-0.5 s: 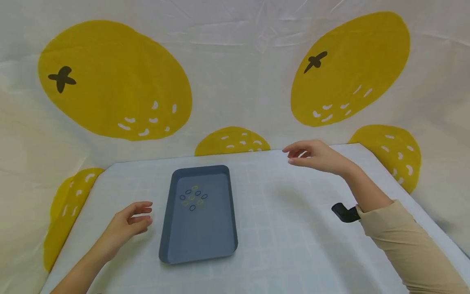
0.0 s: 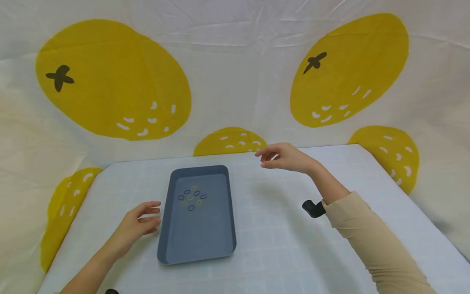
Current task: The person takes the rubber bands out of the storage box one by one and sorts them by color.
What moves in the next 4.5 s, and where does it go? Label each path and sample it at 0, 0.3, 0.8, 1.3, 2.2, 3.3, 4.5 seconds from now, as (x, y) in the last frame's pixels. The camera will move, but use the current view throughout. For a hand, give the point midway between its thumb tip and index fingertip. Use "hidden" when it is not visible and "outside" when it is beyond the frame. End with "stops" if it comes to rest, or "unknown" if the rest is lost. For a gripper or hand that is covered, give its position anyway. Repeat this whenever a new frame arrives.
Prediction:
blue rubber band: (203, 196) (203, 196) (203, 196) (203, 196) (203, 196) (203, 197) (212, 185)
right hand: (258, 162) (240, 165) (213, 173) (201, 187) (203, 200) (203, 197) (211, 183)

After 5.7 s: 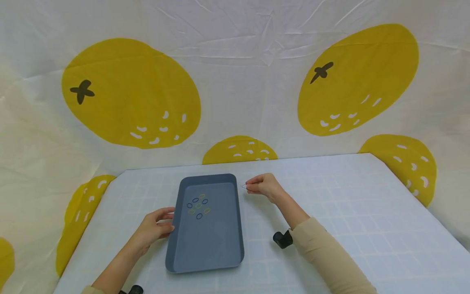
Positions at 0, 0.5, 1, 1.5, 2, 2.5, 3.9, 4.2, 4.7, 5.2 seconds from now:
blue rubber band: (245, 187) (249, 189) (251, 192) (252, 195) stops
right hand: (246, 187) (251, 189) (253, 192) (253, 196) (253, 198) (255, 195) (218, 186) (210, 190) (203, 197) (203, 206)

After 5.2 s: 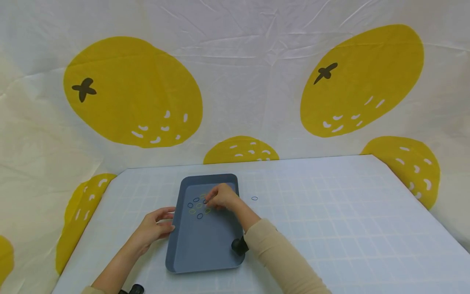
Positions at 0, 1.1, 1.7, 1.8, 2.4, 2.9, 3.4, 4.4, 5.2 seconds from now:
yellow rubber band: (208, 211) (207, 212) (204, 211) (204, 208) (206, 201) (217, 196) (225, 195) (249, 194) (256, 203)
right hand: (205, 206) (206, 216) (205, 212) (205, 211) (206, 202) (216, 196) (226, 194) (250, 196) (257, 203)

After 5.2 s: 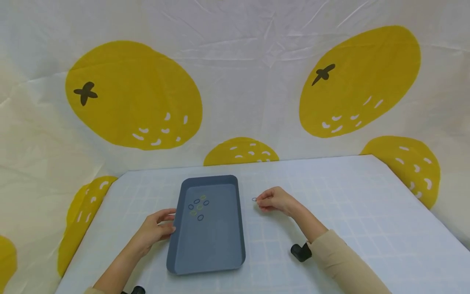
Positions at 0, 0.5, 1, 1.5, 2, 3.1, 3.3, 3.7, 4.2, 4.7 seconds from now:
right hand: (257, 204) (258, 210) (257, 213) (258, 208) (250, 196) (226, 192) (225, 191) (218, 191) (210, 194) (202, 197)

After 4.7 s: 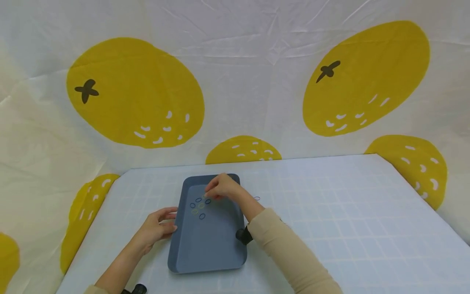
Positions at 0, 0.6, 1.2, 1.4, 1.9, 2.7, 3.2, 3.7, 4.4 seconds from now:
blue rubber band: (208, 202) (208, 202) (207, 202) (207, 201) (207, 198) (205, 194) (208, 190) (212, 187) (224, 183)
right hand: (204, 196) (206, 203) (207, 205) (208, 204) (208, 200) (204, 194) (208, 190) (213, 187) (224, 184)

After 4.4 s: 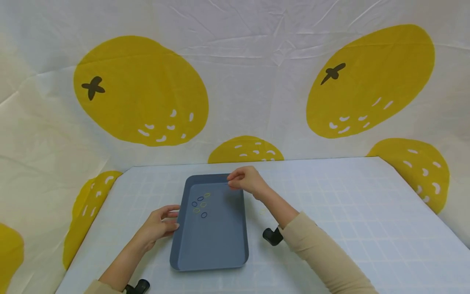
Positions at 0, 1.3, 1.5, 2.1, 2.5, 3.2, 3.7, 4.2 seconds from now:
blue rubber band: (227, 182) (265, 197) stops
right hand: (227, 183) (266, 198) (267, 198) (268, 199) (262, 189) (223, 187) (208, 200) (201, 215)

